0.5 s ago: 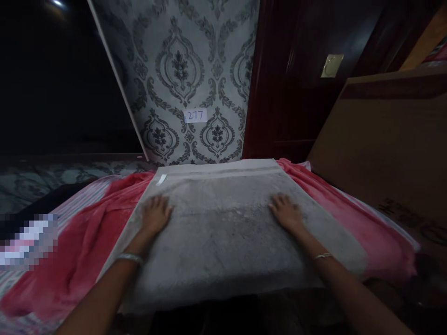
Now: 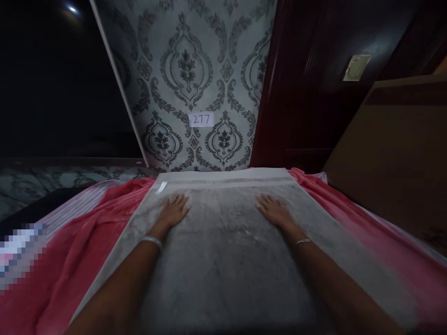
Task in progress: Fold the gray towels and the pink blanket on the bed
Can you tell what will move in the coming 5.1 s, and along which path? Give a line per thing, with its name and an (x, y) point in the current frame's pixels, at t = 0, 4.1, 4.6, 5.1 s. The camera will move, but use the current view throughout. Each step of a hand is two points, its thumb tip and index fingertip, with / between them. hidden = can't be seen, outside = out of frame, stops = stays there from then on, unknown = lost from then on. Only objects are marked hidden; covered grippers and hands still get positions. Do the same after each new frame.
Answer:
gray towel: (223, 237) (231, 247) (230, 245) (233, 244)
left hand: (190, 208)/(190, 199) (132, 232)/(134, 225) (130, 231)/(133, 227) unknown
right hand: (258, 206)/(256, 198) (345, 227)/(341, 218) (350, 228)/(346, 221) (305, 228)/(300, 216)

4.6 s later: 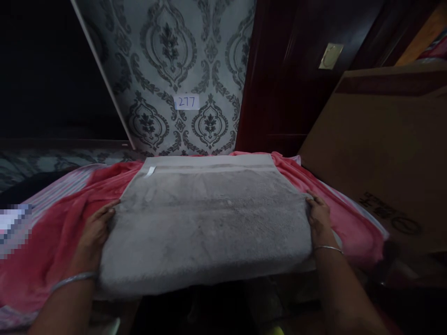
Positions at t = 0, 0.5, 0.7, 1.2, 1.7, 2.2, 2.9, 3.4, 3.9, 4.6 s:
right hand: (306, 197)/(305, 192) (273, 198)/(270, 189) (235, 205)/(231, 196) (233, 203)/(229, 203) (236, 204)/(231, 202) (264, 202)/(260, 201) (259, 205)/(255, 199) (256, 207)/(250, 203) (257, 207)/(251, 205) (262, 212)/(255, 207)

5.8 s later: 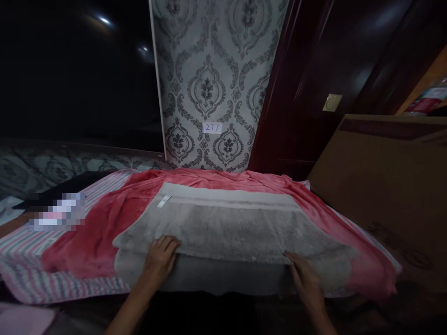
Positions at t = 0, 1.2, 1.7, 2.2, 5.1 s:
gray towel: (230, 244) (227, 265) (226, 250) (222, 212) (224, 218)
left hand: (169, 251)/(180, 245) (103, 239)/(122, 221) (128, 173)/(129, 172) (160, 207)/(164, 198) (138, 221)/(132, 227)
right hand: (292, 265)/(284, 256) (375, 258)/(363, 248) (341, 192)/(329, 185) (268, 219)/(264, 209) (323, 234)/(322, 232)

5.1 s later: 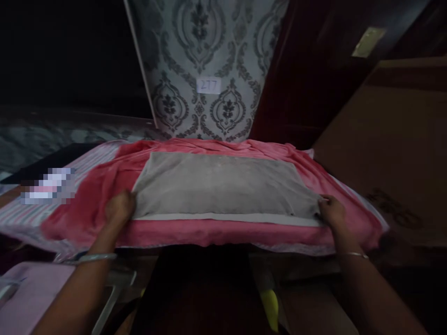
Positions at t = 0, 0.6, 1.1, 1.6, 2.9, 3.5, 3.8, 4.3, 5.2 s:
gray towel: (222, 188) (220, 188) (220, 188) (218, 188) (221, 189) (216, 186) (216, 187) (217, 188) (225, 179)
right hand: (320, 200)/(319, 198) (326, 204)/(326, 200) (326, 208)/(326, 203) (323, 206)/(324, 201) (271, 221)/(260, 217) (273, 207)/(271, 196) (300, 183)/(295, 177) (295, 167)/(295, 161) (275, 181)/(278, 174)

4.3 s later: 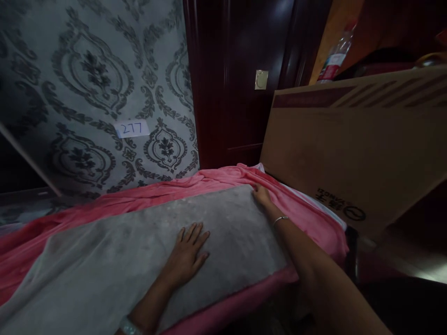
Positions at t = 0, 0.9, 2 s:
gray towel: (171, 256) (177, 240) (171, 239)
right hand: (253, 192)/(251, 185) (237, 218)/(238, 206) (284, 211)/(280, 211)

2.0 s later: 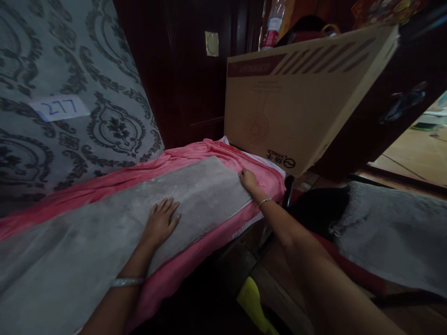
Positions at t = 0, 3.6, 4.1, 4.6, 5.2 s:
gray towel: (143, 219) (162, 231) (166, 227) (157, 236) (154, 231)
left hand: (178, 215)/(179, 204) outside outside outside outside

